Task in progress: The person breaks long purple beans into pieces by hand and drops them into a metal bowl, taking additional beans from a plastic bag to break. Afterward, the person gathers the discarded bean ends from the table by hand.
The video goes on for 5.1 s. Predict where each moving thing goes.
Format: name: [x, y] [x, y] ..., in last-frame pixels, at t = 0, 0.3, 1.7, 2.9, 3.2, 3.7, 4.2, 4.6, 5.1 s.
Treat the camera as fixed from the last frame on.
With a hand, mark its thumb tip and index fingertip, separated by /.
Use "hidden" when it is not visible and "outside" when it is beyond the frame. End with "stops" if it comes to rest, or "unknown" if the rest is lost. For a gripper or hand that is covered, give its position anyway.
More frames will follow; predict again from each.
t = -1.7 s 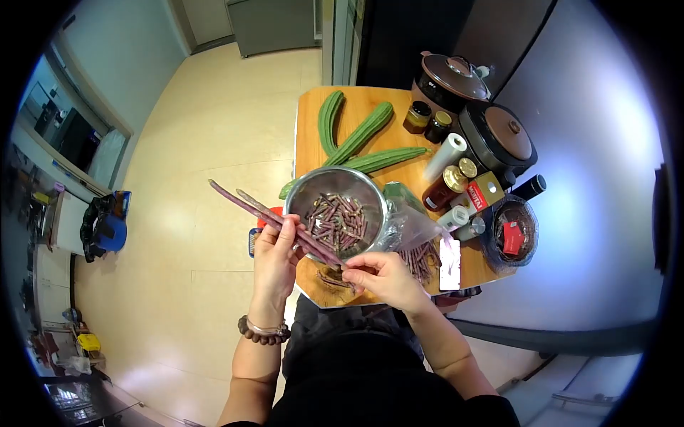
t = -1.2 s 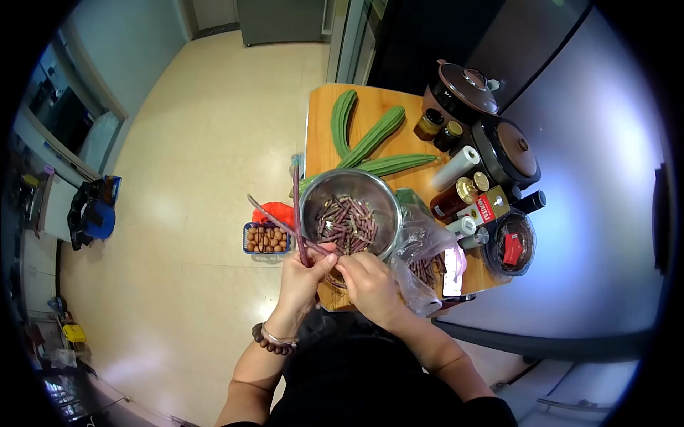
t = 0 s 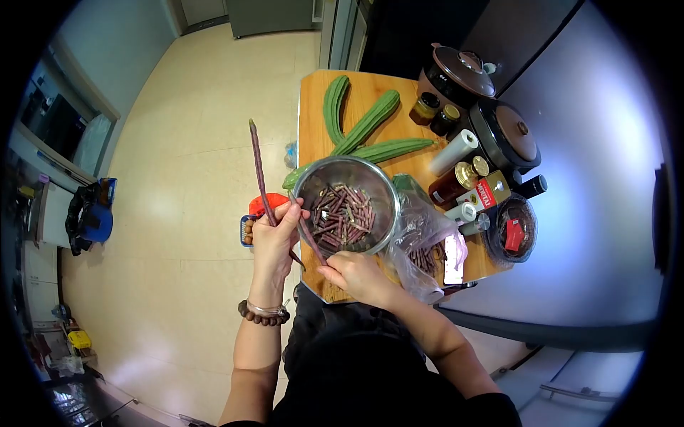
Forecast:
long purple bean: [307, 232] [316, 225] [340, 206] [360, 192] hidden hidden hidden hidden hidden
long purple bean: [264, 195] [275, 201] [309, 190] [323, 248] [344, 257] [292, 217] [291, 230] [309, 218] [294, 229]
left hand: [294, 205]/[298, 201] [297, 194]/[306, 193] [338, 207]/[335, 204] [332, 270]/[329, 269] [341, 269]/[344, 263] [289, 217]/[299, 203] [324, 250]/[321, 235] [334, 272]/[334, 250] [337, 276]/[326, 234]
right hand: [321, 273]/[332, 268] [349, 225]/[354, 228] [347, 214]/[351, 205] [363, 190]/[363, 189] [378, 194]/[381, 187] [335, 273]/[342, 265] [342, 266]/[346, 258] [344, 283]/[343, 281] [361, 275]/[362, 269]

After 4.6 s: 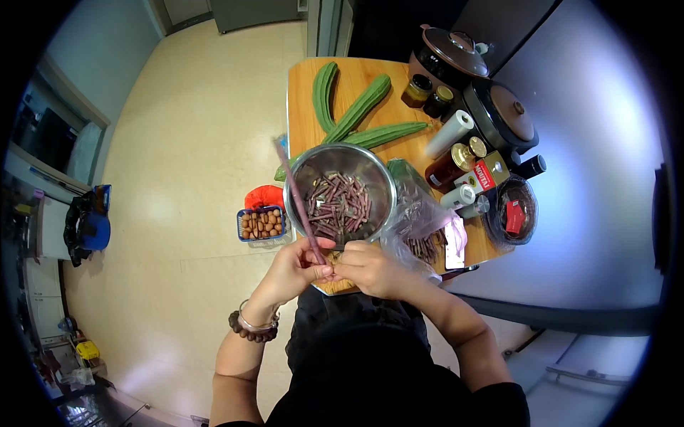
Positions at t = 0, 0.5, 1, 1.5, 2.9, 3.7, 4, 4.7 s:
long purple bean: [301, 210] [287, 223] [298, 212] [315, 218] [337, 202] [374, 174] hidden hidden
left hand: [331, 265]/[329, 242] [334, 269]/[321, 226] [307, 221]/[305, 205] [310, 209]/[318, 210] [339, 206]/[348, 212] [305, 200]/[311, 203] [332, 261]/[331, 259] [366, 273]/[363, 261]
right hand: [342, 276]/[340, 274] [360, 265]/[360, 259] [330, 262]/[343, 260] [327, 238]/[333, 246] [340, 193]/[340, 194] [372, 171]/[372, 173] [373, 222]/[387, 199] [434, 233]/[438, 235]

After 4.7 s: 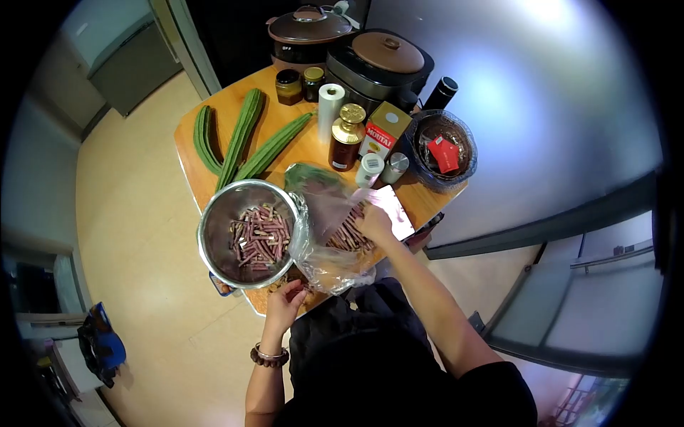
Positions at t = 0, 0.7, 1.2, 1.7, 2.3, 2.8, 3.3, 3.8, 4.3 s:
long purple bean: hidden hidden hidden hidden hidden [363, 225] [205, 287] [183, 304] [198, 299]
left hand: [304, 292]/[298, 281] [330, 262]/[318, 249] [311, 260]/[310, 210] [326, 265]/[320, 228] [318, 268]/[309, 238] [295, 278]/[284, 258] [257, 314]/[249, 284] [226, 309]/[217, 297] [229, 362]/[220, 315]
right hand: [357, 219]/[365, 217] [400, 278]/[402, 273] [360, 217]/[362, 214] [364, 232]/[366, 232] [364, 234]/[369, 233] [387, 237]/[390, 232] [267, 317]/[264, 304] [236, 319]/[232, 312] [282, 302]/[279, 300]

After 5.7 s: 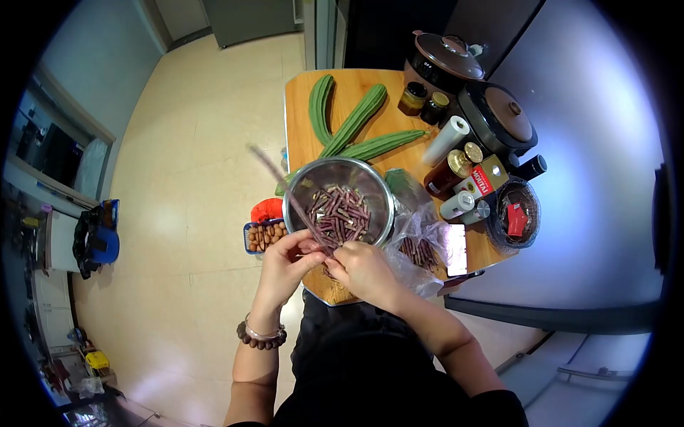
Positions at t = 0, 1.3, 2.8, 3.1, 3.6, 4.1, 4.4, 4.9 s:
long purple bean: [300, 210] [272, 237] [288, 237] [291, 233] [306, 240] [311, 263] [315, 260] [324, 256]
left hand: [326, 256]/[320, 233] [311, 284]/[298, 232] [288, 230]/[296, 230] [311, 240]/[310, 231] [329, 261]/[329, 240] [322, 299]/[333, 250] [323, 292]/[327, 245] [337, 273]/[332, 245]
right hand: [329, 265]/[340, 262] [373, 272]/[369, 266] [357, 237]/[362, 220] [330, 265]/[336, 248] [340, 273]/[340, 265] [365, 282]/[363, 276] [362, 281]/[364, 276] [335, 269]/[339, 263]

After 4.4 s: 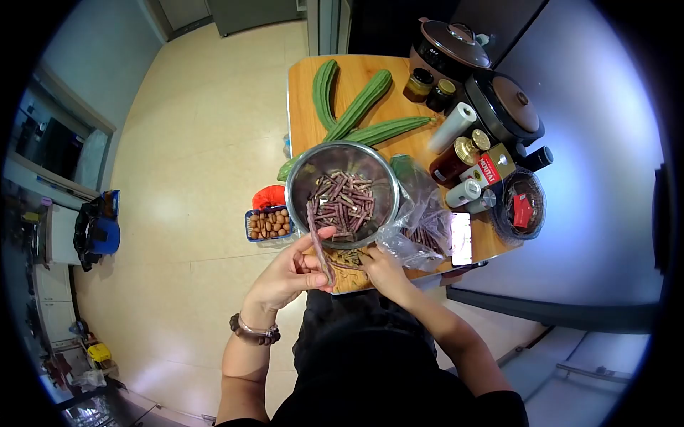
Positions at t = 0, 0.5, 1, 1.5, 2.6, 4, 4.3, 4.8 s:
long purple bean: [318, 246] [328, 241] [314, 230] [344, 252] [341, 259] hidden hidden hidden
left hand: [327, 279]/[332, 230] [341, 260]/[336, 230] [314, 230]/[325, 222] [344, 263]/[352, 241] [342, 264]/[339, 261] [306, 233]/[298, 224] [344, 227]/[363, 183] [344, 194]/[356, 174]
right hand: [366, 269]/[368, 264] [340, 256]/[344, 249] [368, 203]/[371, 190] [352, 227]/[356, 228] [353, 268]/[349, 257] [342, 211]/[342, 209] [344, 291]/[343, 291] [372, 267]/[370, 262]

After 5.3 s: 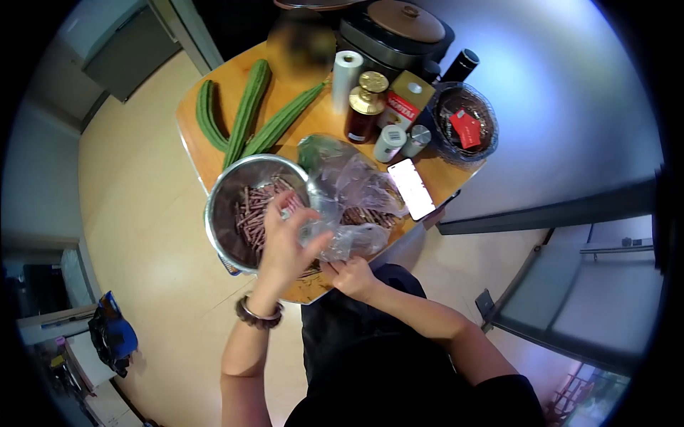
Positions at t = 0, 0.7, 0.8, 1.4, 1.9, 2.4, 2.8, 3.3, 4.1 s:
long purple bean: hidden hidden hidden hidden hidden [253, 275] [203, 312] [203, 307] [182, 280]
left hand: [326, 234]/[315, 220] [322, 222]/[346, 174] [328, 237]/[344, 180] [334, 269]/[329, 235] [330, 268]/[319, 246] [298, 286]/[303, 276] [228, 314]/[227, 303] [231, 324]/[234, 310] [227, 317]/[201, 276]
right hand: [331, 272]/[325, 262] [398, 176]/[396, 170] [399, 186]/[398, 181] [374, 214]/[374, 208] [372, 204]/[372, 202] [318, 297]/[318, 284] [241, 320]/[235, 312] [240, 328]/[231, 328] [272, 288]/[267, 281]

